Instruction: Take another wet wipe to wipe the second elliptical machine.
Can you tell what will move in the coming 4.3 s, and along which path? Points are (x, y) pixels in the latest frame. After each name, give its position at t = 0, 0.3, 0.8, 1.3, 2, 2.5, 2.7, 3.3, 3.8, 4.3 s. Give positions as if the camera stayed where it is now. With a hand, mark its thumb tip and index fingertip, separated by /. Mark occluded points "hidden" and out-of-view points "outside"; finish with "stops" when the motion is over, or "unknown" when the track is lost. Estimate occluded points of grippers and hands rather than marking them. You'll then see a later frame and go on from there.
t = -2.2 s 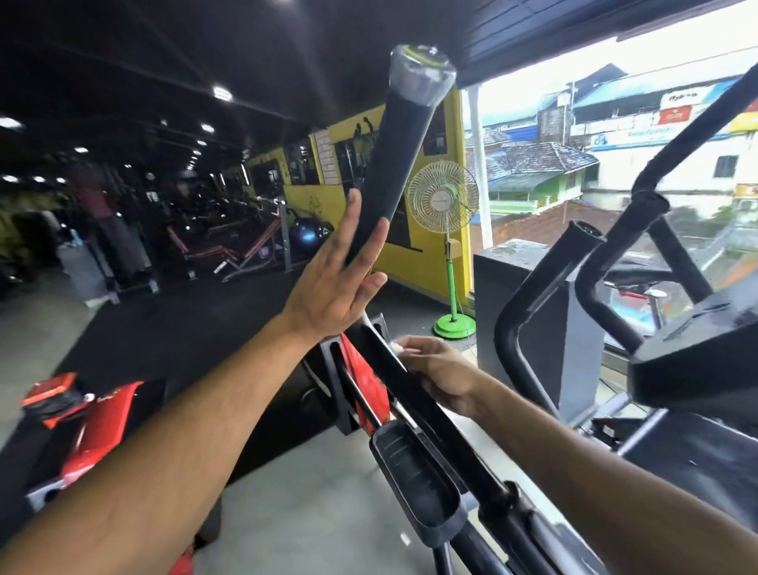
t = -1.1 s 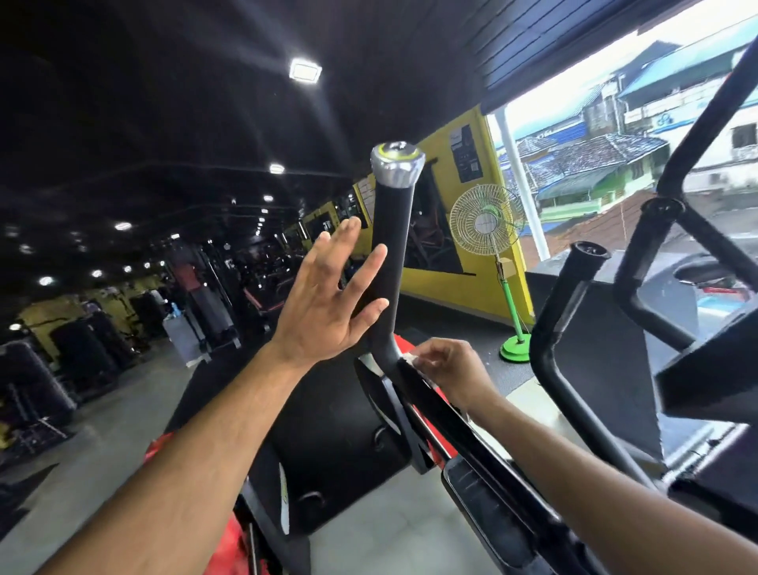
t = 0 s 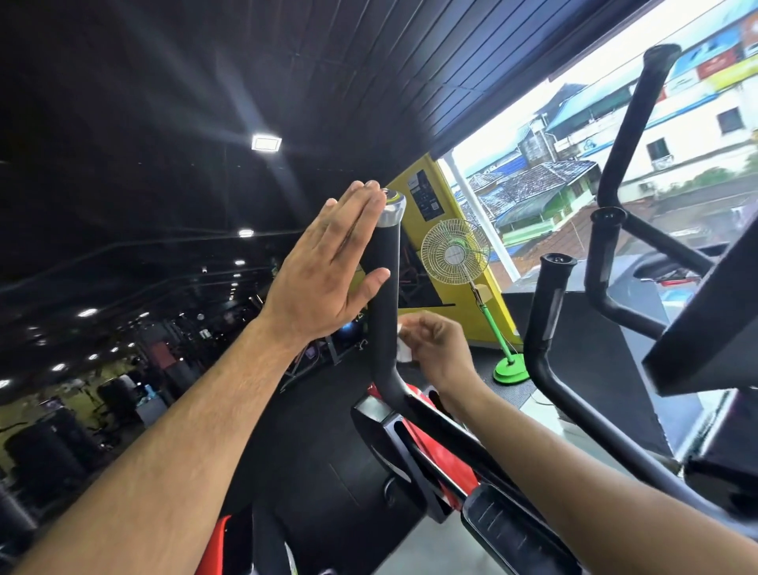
small white wet wipe: (403, 349) (401, 339) (431, 348) (375, 270) (369, 242) (371, 292) (366, 285) (407, 210) (406, 309) (403, 328)
left hand: (380, 258)/(367, 192) (365, 252)/(366, 193) (324, 311)/(306, 266) (457, 415)/(394, 397) (483, 418)/(409, 414) (487, 421)/(412, 416) (484, 421)/(412, 415) (487, 421)/(412, 413) stops
right hand: (400, 333)/(395, 327) (400, 331)/(393, 328) (437, 338)/(428, 341) (396, 262)/(385, 258) (381, 246)/(380, 247) (394, 304)/(384, 293) (377, 280)/(368, 270) (414, 216)/(411, 213) (408, 289)/(404, 276) (402, 324)/(384, 320)

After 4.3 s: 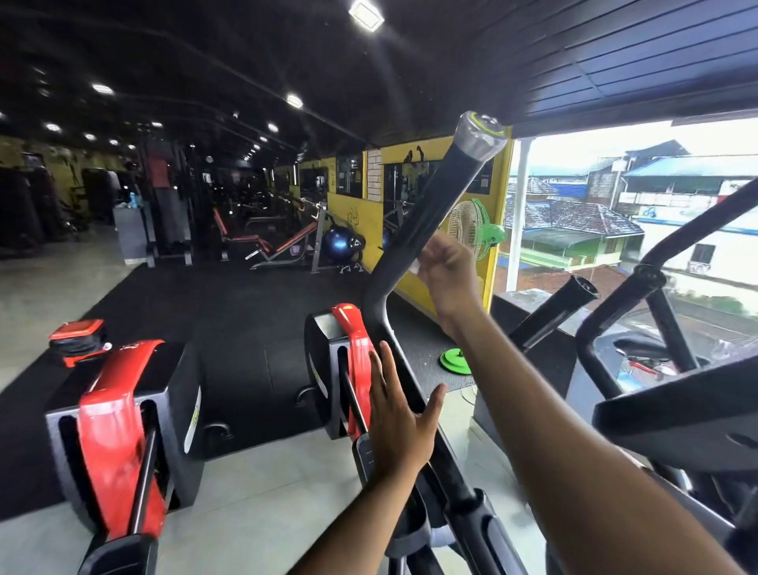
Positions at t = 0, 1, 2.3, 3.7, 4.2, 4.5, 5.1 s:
small white wet wipe: (416, 266) (464, 217) (371, 257) (387, 315) (390, 326) (380, 321) (404, 406)
left hand: (444, 382)/(381, 342) (442, 383)/(384, 343) (442, 397)/(389, 356) (437, 399)/(386, 358) (439, 398)/(384, 357) (453, 419)/(387, 378) (458, 442)/(396, 397)
right hand: (417, 262)/(404, 249) (476, 221)/(466, 211) (393, 279)/(376, 261) (403, 315)/(389, 312) (403, 332)/(392, 328) (398, 326)/(379, 318) (393, 358)/(385, 363)

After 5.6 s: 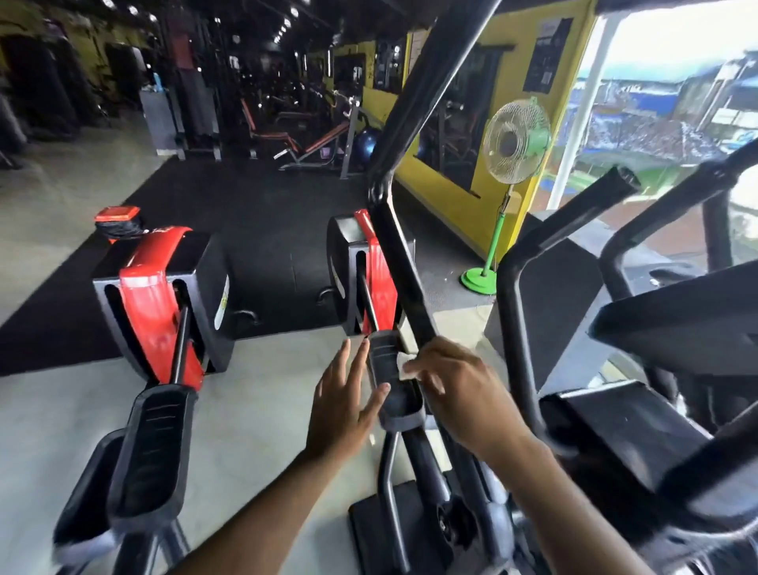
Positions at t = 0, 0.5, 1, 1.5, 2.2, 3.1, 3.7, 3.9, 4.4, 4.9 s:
small white wet wipe: (406, 365) (323, 402) (325, 371) (332, 318) (346, 315) (491, 252) (515, 215) (542, 209) (602, 181) (590, 194)
left hand: (386, 382)/(364, 338) (296, 417)/(289, 387) (297, 388)/(297, 370) (264, 300)/(265, 290) (345, 327)/(349, 323) (502, 267)/(525, 269) (605, 250)/(655, 196) (625, 248)/(686, 191) (645, 225)/(710, 170) (641, 215)/(702, 163)
right hand: (427, 378)/(405, 370) (337, 409)/(322, 403) (332, 380)/(327, 375) (335, 326)/(332, 317) (349, 320)/(347, 313) (489, 257)/(492, 251) (508, 222)/(510, 211) (532, 218)/(538, 205) (581, 192)/(593, 180) (575, 200)/(593, 185)

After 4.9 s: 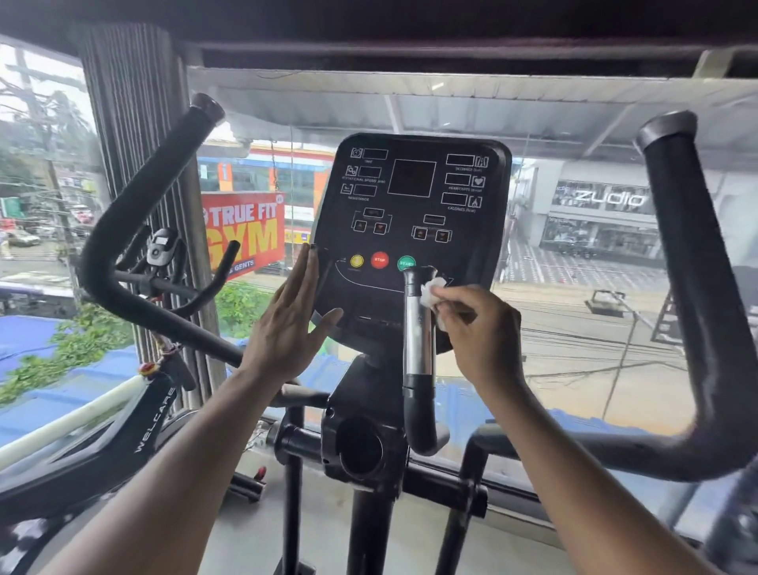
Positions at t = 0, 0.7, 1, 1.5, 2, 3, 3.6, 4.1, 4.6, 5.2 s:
small white wet wipe: (432, 296) (406, 265) (445, 264) (428, 264) (440, 273) (402, 285) (400, 331) (441, 375) (441, 365) (430, 313)
right hand: (447, 303)/(438, 287) (426, 262)/(411, 265) (425, 263)/(418, 267) (412, 267)/(408, 269) (447, 293)/(442, 280) (414, 293)/(400, 288) (414, 342)/(397, 334) (429, 383)/(418, 379) (443, 377)/(432, 357) (446, 329)/(438, 311)

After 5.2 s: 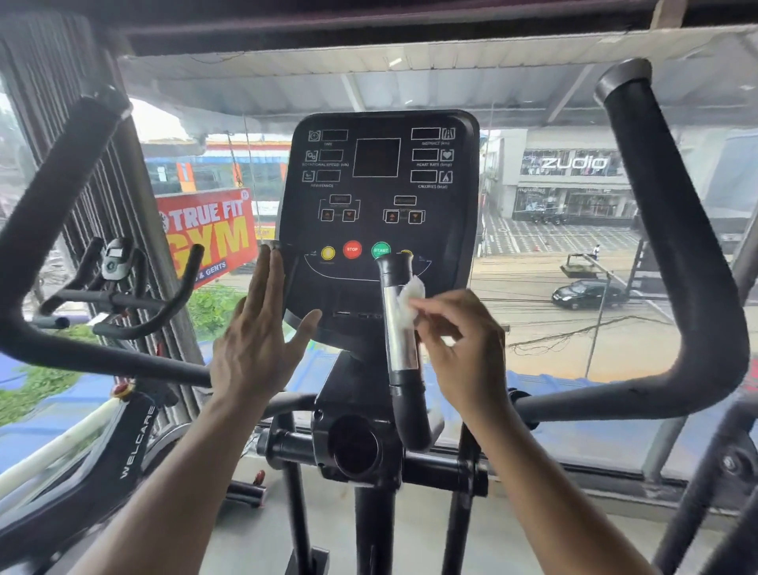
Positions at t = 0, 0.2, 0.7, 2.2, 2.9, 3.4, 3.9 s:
small white wet wipe: (410, 302) (426, 349) (412, 302) (372, 326) (378, 303) (382, 287) (430, 375)
right hand: (428, 317)/(418, 299) (431, 352)/(417, 338) (426, 316)/(415, 300) (382, 313)/(397, 328) (386, 377)/(401, 392) (398, 296)/(395, 299) (422, 374)/(405, 368)

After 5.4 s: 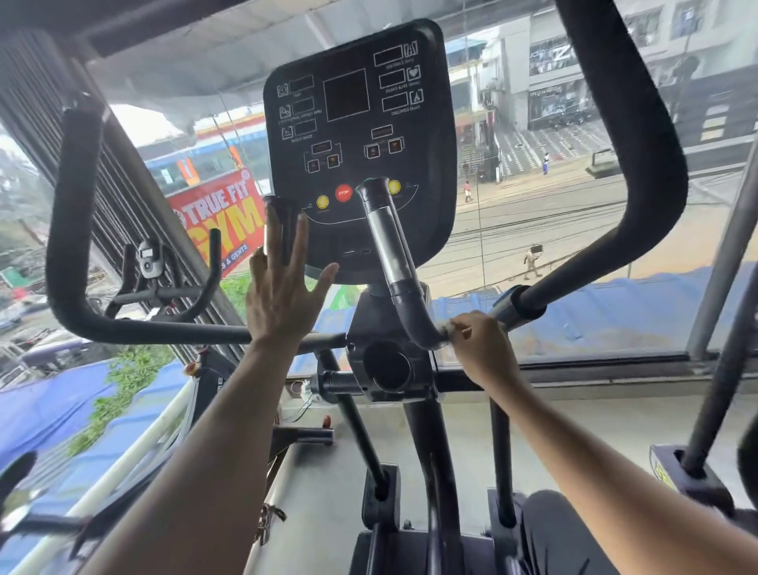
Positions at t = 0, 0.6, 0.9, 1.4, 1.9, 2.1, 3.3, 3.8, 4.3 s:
small white wet wipe: (447, 333) (445, 340) (438, 327) (441, 341) (452, 339) (453, 328) (455, 323) stops
left hand: (332, 265)/(295, 219) (420, 263)/(420, 205) (416, 258)/(417, 215) (413, 258)/(412, 207) (412, 257)/(404, 204) (411, 257)/(400, 205) (408, 258)/(391, 205) (407, 255)/(396, 210) (406, 253)/(402, 219)
right hand: (450, 325)/(446, 327) (447, 339)/(441, 332) (443, 328)/(437, 320) (445, 340)/(440, 333) (453, 341)/(449, 332) (454, 324)/(451, 322) (463, 329)/(454, 322) (464, 324)/(457, 320) (459, 323)/(449, 321)

